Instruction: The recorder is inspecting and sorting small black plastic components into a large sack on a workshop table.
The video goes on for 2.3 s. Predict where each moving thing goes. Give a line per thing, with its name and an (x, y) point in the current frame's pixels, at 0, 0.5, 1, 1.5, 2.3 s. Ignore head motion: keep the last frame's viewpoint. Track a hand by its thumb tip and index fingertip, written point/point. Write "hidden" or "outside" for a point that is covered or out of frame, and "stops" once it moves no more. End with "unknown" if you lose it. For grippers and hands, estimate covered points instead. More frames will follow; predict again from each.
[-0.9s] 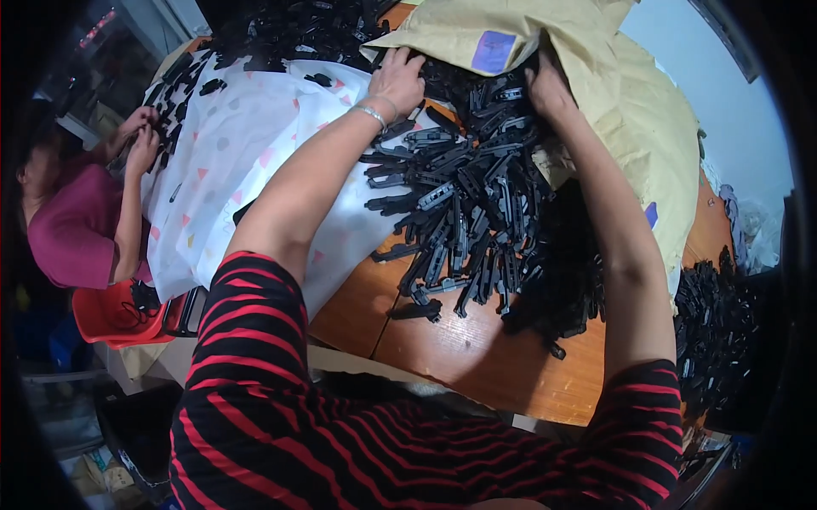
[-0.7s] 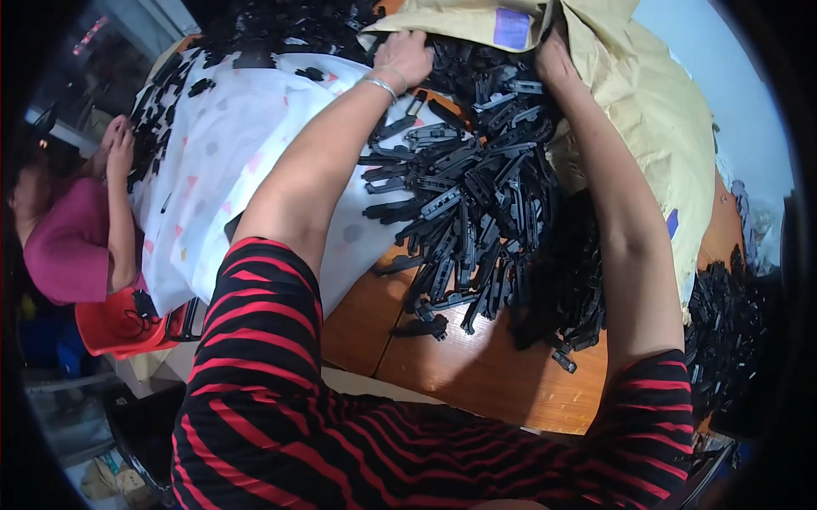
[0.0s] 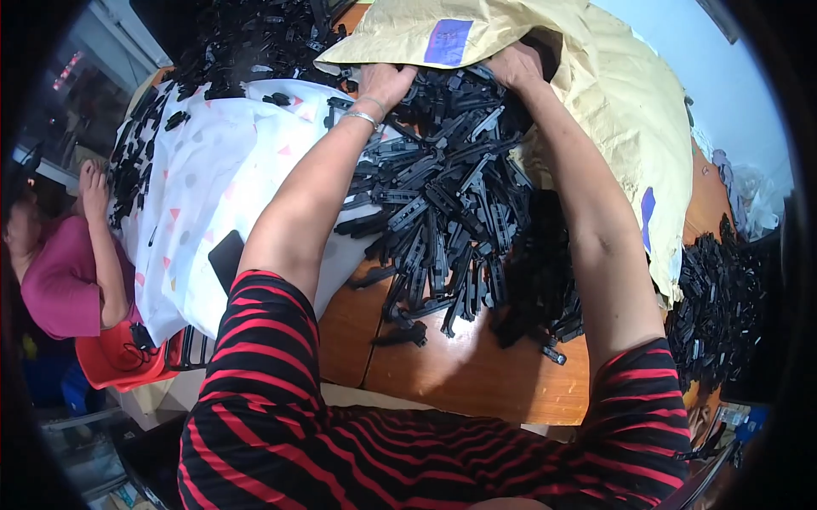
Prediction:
bunch of black plastic components: (453, 87) (443, 111) (442, 187) (439, 294) (451, 264)
left hand: (424, 61)/(403, 44) (429, 100)/(428, 79) (430, 188)/(426, 152) (426, 328)/(439, 266) (383, 313)/(381, 290)
right hand: (472, 53)/(489, 43) (442, 96)/(451, 77) (453, 182)/(456, 144) (453, 304)/(450, 254) (527, 309)/(527, 299)

